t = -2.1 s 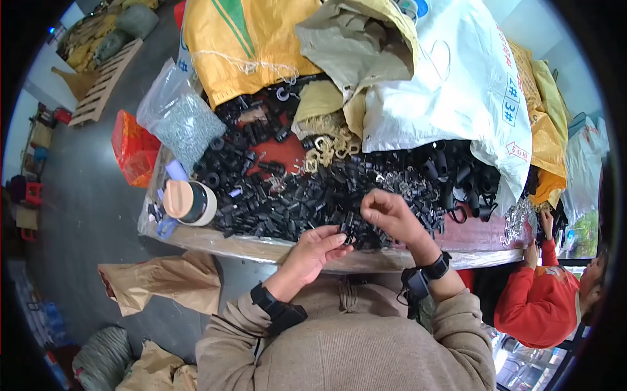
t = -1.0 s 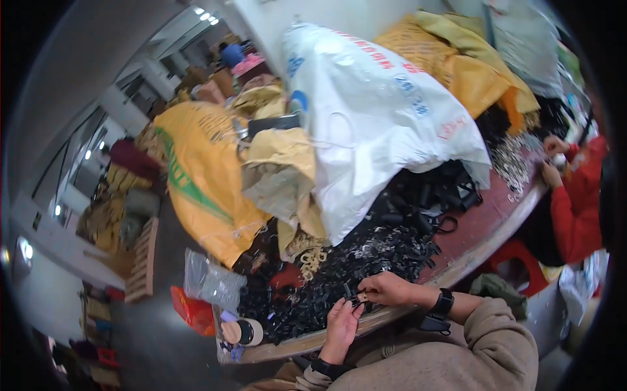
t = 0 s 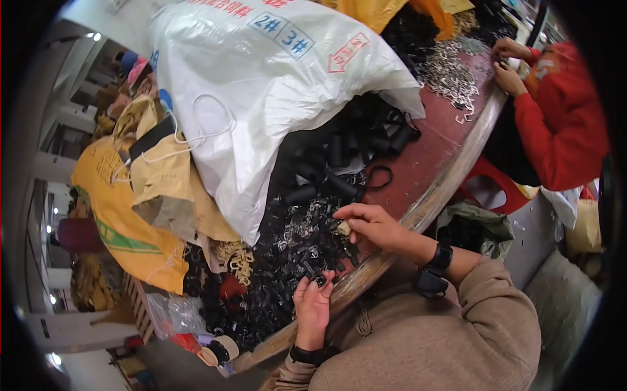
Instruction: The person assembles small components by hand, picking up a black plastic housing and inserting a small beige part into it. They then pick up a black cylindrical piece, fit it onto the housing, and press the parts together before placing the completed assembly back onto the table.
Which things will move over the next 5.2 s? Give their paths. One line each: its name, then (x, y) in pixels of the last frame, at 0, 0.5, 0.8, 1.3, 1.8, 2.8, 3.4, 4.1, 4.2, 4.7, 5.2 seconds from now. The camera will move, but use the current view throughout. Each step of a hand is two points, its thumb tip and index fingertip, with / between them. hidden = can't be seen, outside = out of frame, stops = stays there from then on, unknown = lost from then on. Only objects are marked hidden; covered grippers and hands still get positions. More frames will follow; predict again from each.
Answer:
black plastic housing: (315, 275) (314, 276) (310, 286) (317, 279) (322, 287) (288, 295) (296, 290) (305, 283) (308, 281) (311, 281) (306, 282)
small beige plastic part: (344, 228) (326, 272) (328, 273) (330, 275) (323, 293) (291, 299) (298, 294) (307, 287) (312, 285) (311, 285) (305, 285)
left hand: (310, 284)/(314, 273) (310, 285)/(311, 268) (304, 293)/(305, 278) (314, 290)/(315, 277) (319, 296)/(320, 285) (287, 303)/(291, 295) unknown
right hand: (349, 223)/(336, 219) (333, 270)/(324, 264) (327, 289)/(322, 282) (338, 270)/(338, 267) (320, 291)/(323, 287) (317, 253)/(309, 249) (310, 273)/(307, 270) (317, 286)/(311, 282) (320, 288)/(315, 283) (374, 228)/(369, 222) (414, 169)/(414, 164)

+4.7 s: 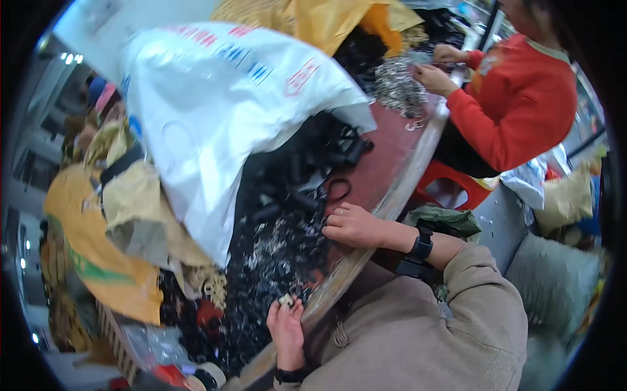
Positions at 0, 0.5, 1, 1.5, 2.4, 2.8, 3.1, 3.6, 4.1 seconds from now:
black plastic housing: (286, 297) (281, 298) (295, 287) (294, 297) (292, 297) (295, 296) (295, 307) hidden hidden
small beige plastic part: (286, 301) (280, 301) (299, 290) (296, 299) (295, 299) (293, 301) hidden hidden hidden
black cylindrical sleeve: hidden hidden hidden (291, 216) (305, 205) (294, 284) (288, 310) (298, 306) (305, 311)
left hand: (284, 305)/(284, 298) (277, 306)/(278, 299) (292, 295)/(291, 287) (297, 305)/(292, 295) (288, 301)/(296, 294) (289, 304)/(291, 292) (294, 308)/(296, 297) (295, 303)/(299, 295) (302, 308)/(306, 302)
right hand: (340, 238)/(334, 233) (372, 178)/(371, 174) (327, 244)/(319, 245) (301, 302)/(291, 294) (320, 205)/(312, 188) (319, 273)/(310, 255) (318, 301)/(300, 281) (323, 297)/(303, 277) (329, 301)/(312, 279)

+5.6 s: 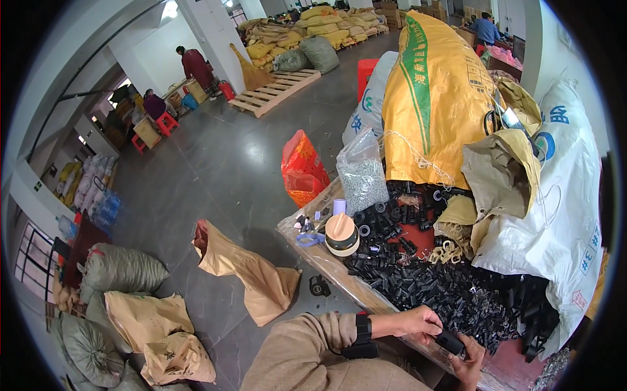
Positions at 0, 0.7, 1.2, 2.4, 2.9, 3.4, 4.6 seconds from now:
black cylindrical sleeve: (449, 342) (446, 343) (449, 346) (444, 340) (444, 333) (443, 342) (440, 332)
left hand: (439, 331)/(441, 332) (439, 332)/(439, 334) (438, 336)/(439, 338) (437, 329)/(439, 328) (436, 313)/(440, 314) (424, 311)/(429, 309) (425, 320)/(433, 314)
right hand: (451, 355)/(460, 339) (446, 356)/(457, 341) (447, 360)/(457, 341) (441, 353)/(455, 334) (439, 344)/(454, 327) (442, 355)/(456, 340) (437, 345)/(449, 327)

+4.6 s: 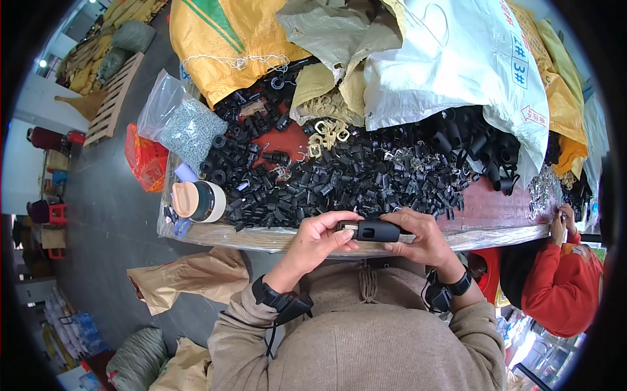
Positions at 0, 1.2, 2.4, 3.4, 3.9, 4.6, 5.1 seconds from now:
black cylindrical sleeve: (378, 231) (375, 241) (384, 248) hidden hidden hidden hidden
black plastic housing: hidden hidden hidden hidden hidden (300, 172) (334, 207)
left hand: (350, 230)/(357, 215) (364, 240)/(352, 195) (398, 213)/(390, 162) (269, 145)/(249, 130) (254, 134)/(242, 120) (283, 162)/(288, 144) (327, 194)/(337, 176)
right hand: (386, 247)/(386, 218) (372, 267)/(370, 213) (393, 260)/(372, 228) (457, 295)/(464, 288) (441, 256)/(442, 250) (409, 217)/(409, 212) (410, 222)/(408, 215)

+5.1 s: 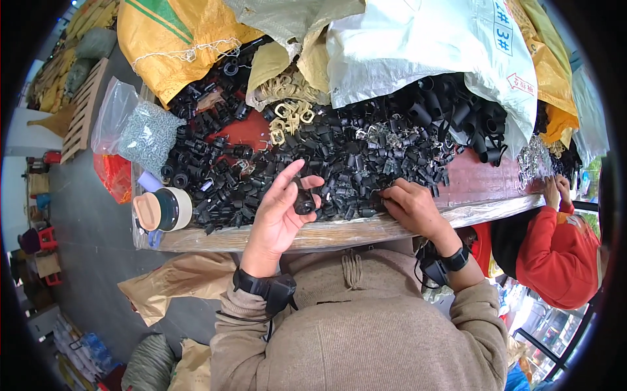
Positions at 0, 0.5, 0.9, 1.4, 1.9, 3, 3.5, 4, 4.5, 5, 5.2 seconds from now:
black plastic housing: (303, 198) (315, 201) (319, 197) (350, 205) (343, 196) (353, 197) (352, 196) (358, 202) (355, 193) (358, 189) (367, 194)
left hand: (293, 185)/(303, 163) (316, 202)/(324, 186) (328, 208)/(332, 190) (367, 209)/(366, 198) (362, 195)/(358, 195) (373, 199)/(370, 202) (369, 196)/(367, 199) (375, 198)/(367, 197) (373, 189)/(368, 195) (365, 191)/(366, 182) (363, 196)/(370, 185)
right hand: (391, 203)/(389, 196) (387, 203)/(387, 195) (389, 200)/(388, 193) (373, 201)/(373, 203) (369, 195)/(365, 198) (377, 203)/(376, 208) (375, 205)/(378, 203) (377, 198)/(375, 201) (375, 203)/(377, 202) (387, 204)/(388, 203) (386, 209)/(387, 207)

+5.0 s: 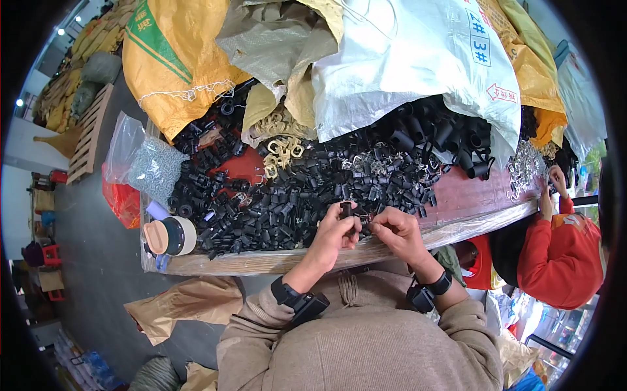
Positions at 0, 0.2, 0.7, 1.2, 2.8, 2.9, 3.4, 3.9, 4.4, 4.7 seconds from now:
black plastic housing: (347, 215) (355, 219) (357, 232) (359, 229) (344, 223) (344, 223) (337, 228) (341, 228) (347, 233) (347, 235)
small metal spring: (367, 223) (364, 231) hidden hidden (355, 226) (355, 226) (349, 229) (356, 228) hidden hidden
left hand: (353, 216)/(355, 208) (351, 221)/(358, 211) (345, 231)/(357, 223) (353, 241)/(361, 236) (332, 229)/(345, 222) (332, 230)/(345, 222) (324, 233)/(339, 224) (328, 229)/(344, 226) (337, 235)/(346, 230) (339, 235)/(346, 233)
right hand: (375, 227)/(376, 226) (374, 232)/(374, 230) (364, 243)/(366, 238) (362, 247)/(366, 245) (363, 218)/(364, 222) (363, 220)/(363, 223) (355, 232)/(357, 234) (360, 226)/(363, 231) (355, 235)/(362, 234) (354, 236)/(361, 236)

